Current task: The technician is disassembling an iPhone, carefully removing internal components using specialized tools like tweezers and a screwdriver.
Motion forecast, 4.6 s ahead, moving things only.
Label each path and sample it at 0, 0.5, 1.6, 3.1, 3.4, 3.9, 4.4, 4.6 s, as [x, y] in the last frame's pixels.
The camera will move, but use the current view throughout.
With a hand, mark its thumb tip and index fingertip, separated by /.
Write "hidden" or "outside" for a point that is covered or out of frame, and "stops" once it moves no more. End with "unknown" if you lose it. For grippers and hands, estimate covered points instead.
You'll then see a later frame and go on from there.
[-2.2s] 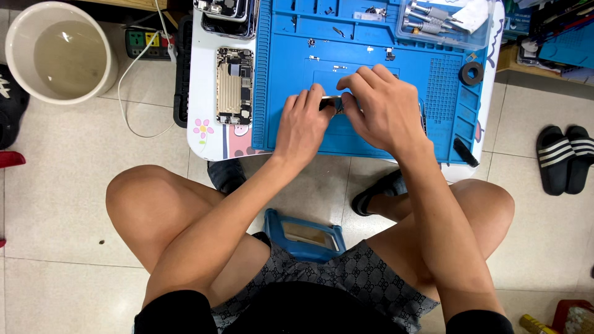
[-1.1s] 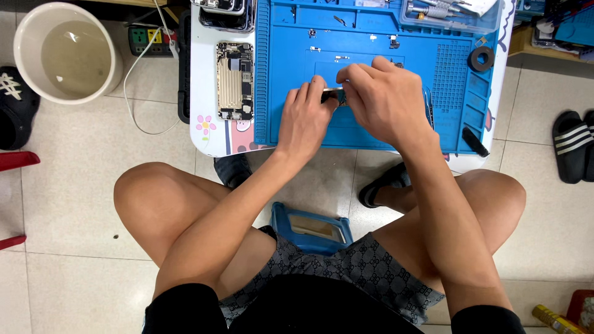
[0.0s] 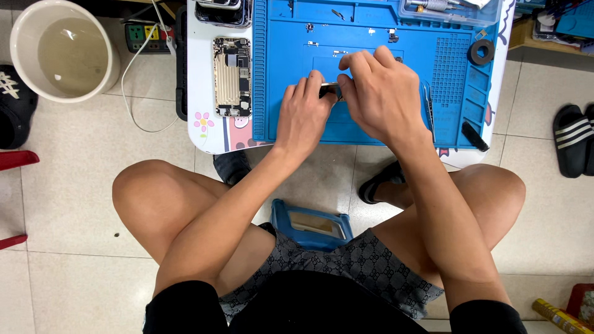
opened gold iPhone rear housing: [331, 91] [329, 91] [332, 91] [349, 78] [350, 79] [350, 80] [371, 113] [380, 97]
light blue precision screwdriver: [339, 90] hidden [340, 90] [517, 81] [496, 89] [484, 85] [480, 89] [480, 89]
left hand: [325, 91]/[324, 103] [323, 91]/[324, 101] [323, 92]/[324, 103] [328, 97]/[329, 95] [326, 100]/[322, 91] [331, 110]/[322, 94] [337, 132]/[342, 112] [350, 107]/[354, 81]
right hand: [343, 73]/[348, 69] [335, 74]/[343, 67] [344, 74]/[346, 63] [514, 70]/[517, 73] [490, 84]/[499, 81] [474, 76]/[491, 64] [367, 136]/[379, 94] [373, 124]/[395, 81]

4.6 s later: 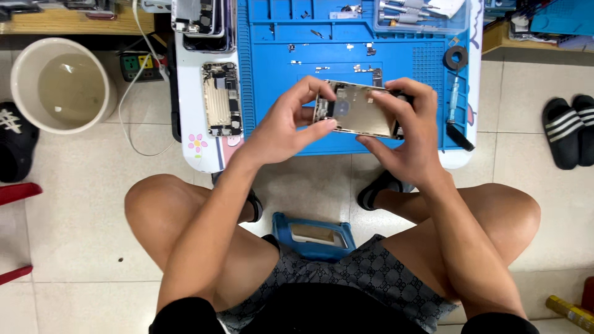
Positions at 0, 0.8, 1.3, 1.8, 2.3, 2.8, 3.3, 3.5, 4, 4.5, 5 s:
opened gold iPhone rear housing: [360, 109] [354, 100] [353, 97] [355, 100] [356, 101] [363, 109] [355, 112] [345, 118] [341, 123] [340, 136] [339, 142]
curved metal tweezers: hidden hidden hidden hidden hidden hidden hidden hidden [414, 114] [412, 111] [382, 118]
left hand: [332, 120]/[334, 97] [335, 114]/[334, 91] [336, 111]/[334, 90] [330, 116]/[343, 93] [334, 125]/[351, 94] [338, 114]/[350, 80] [344, 104]/[341, 85] [332, 101]/[330, 85] [333, 103]/[340, 92] [339, 116]/[348, 99] [340, 124]/[352, 112]
right hand: [357, 134]/[372, 94] [345, 117]/[349, 121] [341, 116]/[348, 119] [350, 113]/[354, 120] [356, 109]/[355, 121] [385, 95]/[389, 70] [371, 114]/[371, 104] [396, 99]/[387, 91] [414, 121]/[420, 121] [411, 112]/[404, 102] [385, 116]/[381, 107]

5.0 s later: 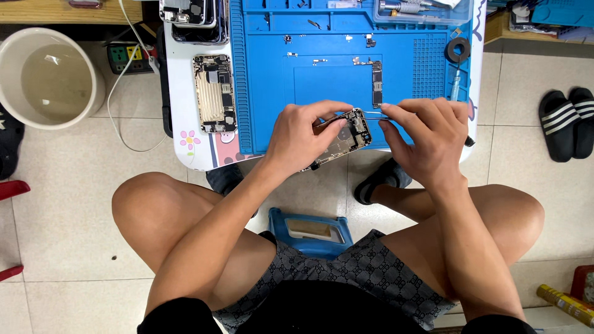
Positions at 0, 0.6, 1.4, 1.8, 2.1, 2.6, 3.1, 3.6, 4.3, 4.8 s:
curved metal tweezers: [383, 115] [379, 117] [377, 117] [378, 118] [376, 120] [377, 119] [374, 120] [372, 120] [376, 118] [377, 119]
left hand: [339, 120]/[352, 108] [344, 120]/[355, 111] [342, 121]/[349, 116] [338, 124]/[349, 115] [339, 124]/[349, 120] [341, 118]/[345, 119] [338, 118]/[344, 116] [343, 119]/[343, 119] [330, 119]/[351, 110] [327, 120]/[349, 119]
right hand: [386, 113]/[383, 104] [377, 113]/[376, 106] [378, 114]/[375, 108] [379, 114]/[375, 111] stops

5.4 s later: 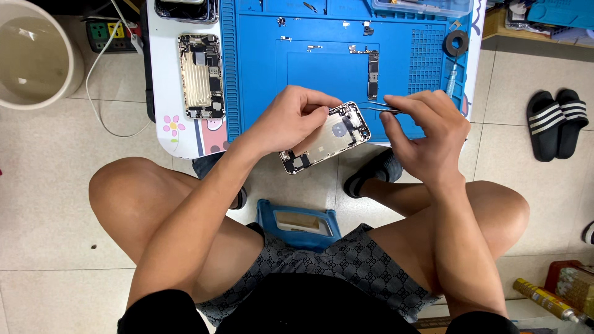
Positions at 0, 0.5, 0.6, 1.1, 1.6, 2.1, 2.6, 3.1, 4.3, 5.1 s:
curved metal tweezers: [388, 108] [367, 116] [365, 116] [361, 119] [359, 119] [366, 117] [366, 117] [374, 113] stops
left hand: [324, 109]/[344, 102] [324, 113]/[344, 106] [324, 114]/[344, 108] [324, 119]/[343, 113] [325, 120]/[343, 112] [334, 130]/[342, 121] [334, 120]/[340, 120] [333, 116]/[343, 113] stops
right hand: [385, 106]/[383, 99] [372, 111]/[364, 112] [371, 111]/[362, 114] [369, 112]/[362, 119] [366, 114]/[362, 121] [372, 112]/[368, 119] [374, 111]/[369, 118] [381, 107]/[372, 114] stops

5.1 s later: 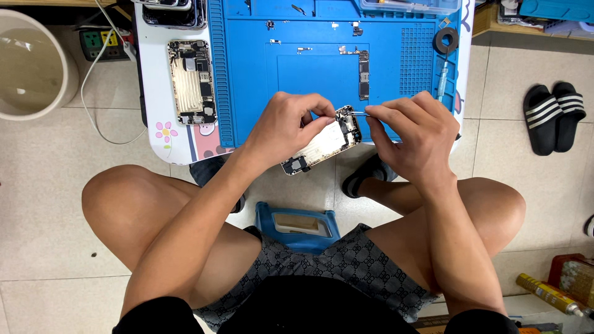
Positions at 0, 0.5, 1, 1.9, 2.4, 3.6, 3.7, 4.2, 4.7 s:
opened gold iPhone rear housing: [321, 143] [322, 140] [323, 138] [320, 132] [302, 122] [306, 115] stops
curved metal tweezers: [366, 113] [369, 112] [365, 111] [360, 107] [345, 101] [342, 97] stops
left hand: [326, 119]/[334, 116] [326, 116]/[334, 113] [326, 114]/[333, 109] [321, 109]/[327, 102] [307, 101]/[314, 96] [306, 94]/[311, 96] [309, 97]/[311, 94] [307, 96]/[311, 94] [305, 96]/[318, 89]
right hand: [372, 110]/[365, 112] [372, 108]/[367, 108] [371, 107]/[364, 109] [365, 103]/[358, 105] [344, 98]/[339, 98] [344, 97]/[341, 96] [342, 93]/[341, 96] stops

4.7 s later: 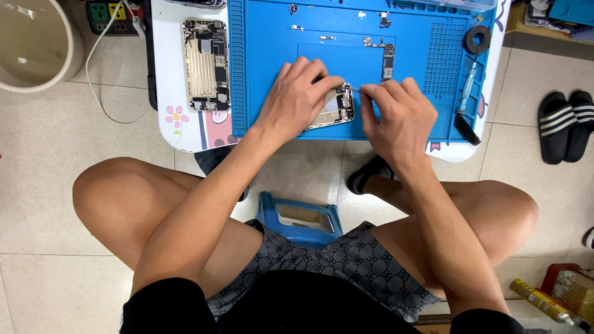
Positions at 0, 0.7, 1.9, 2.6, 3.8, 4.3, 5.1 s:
left hand: [325, 88]/[340, 81] [329, 87]/[336, 89] [325, 88]/[326, 93] stops

